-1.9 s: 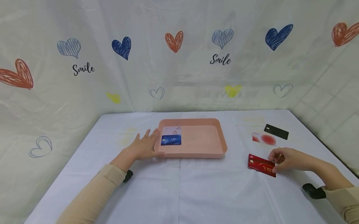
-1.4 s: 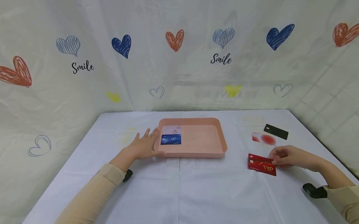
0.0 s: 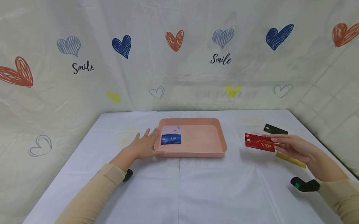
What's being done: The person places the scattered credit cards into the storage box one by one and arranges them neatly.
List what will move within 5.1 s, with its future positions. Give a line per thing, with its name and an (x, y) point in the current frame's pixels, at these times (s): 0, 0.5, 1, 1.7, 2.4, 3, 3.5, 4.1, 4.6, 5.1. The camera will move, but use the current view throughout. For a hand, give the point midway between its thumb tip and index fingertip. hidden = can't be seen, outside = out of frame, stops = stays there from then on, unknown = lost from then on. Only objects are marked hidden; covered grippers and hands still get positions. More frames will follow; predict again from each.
red VIP card: (260, 142) (247, 136) (236, 133) (218, 132) (197, 129) (184, 134) (179, 137) (175, 139) (172, 144) (172, 146)
right hand: (276, 138) (264, 130) (252, 127) (234, 125) (214, 124) (199, 128) (193, 129) (188, 133) (185, 137) (184, 138)

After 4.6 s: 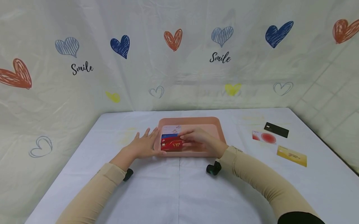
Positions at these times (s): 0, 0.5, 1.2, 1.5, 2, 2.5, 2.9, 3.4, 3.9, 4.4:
right hand: (185, 137) (183, 138) (182, 144) (182, 145) (183, 146) stops

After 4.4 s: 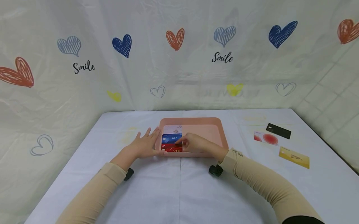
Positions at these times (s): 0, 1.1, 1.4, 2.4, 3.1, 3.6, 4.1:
right hand: (184, 148) (195, 133) (205, 129) (245, 120) (264, 123) (274, 128) (279, 131)

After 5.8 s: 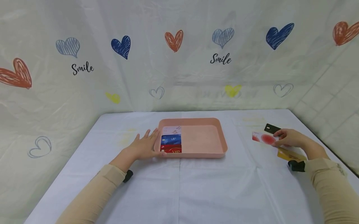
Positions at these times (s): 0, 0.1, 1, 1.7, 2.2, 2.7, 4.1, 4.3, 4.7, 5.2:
white card with pink circles: hidden hidden (265, 136) (265, 130) (258, 124) (249, 119) (224, 119) (217, 120) (210, 121) (200, 122)

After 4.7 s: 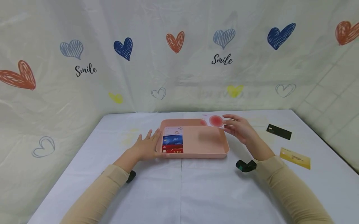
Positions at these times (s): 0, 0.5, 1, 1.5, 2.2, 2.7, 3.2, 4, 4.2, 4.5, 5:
white card with pink circles: (212, 121) (201, 122) (195, 123) (191, 124) (192, 126) (193, 128) stops
right hand: (227, 118) (217, 120) (210, 121) (205, 121) (206, 123) (207, 124) (206, 125) (203, 131) stops

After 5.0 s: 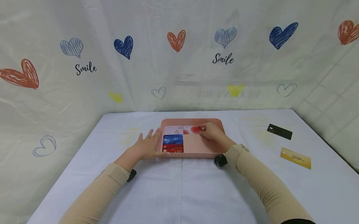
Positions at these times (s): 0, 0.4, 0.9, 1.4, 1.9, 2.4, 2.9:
right hand: (204, 131) (204, 131) (206, 130) (210, 127) (217, 124) (229, 122) (242, 121)

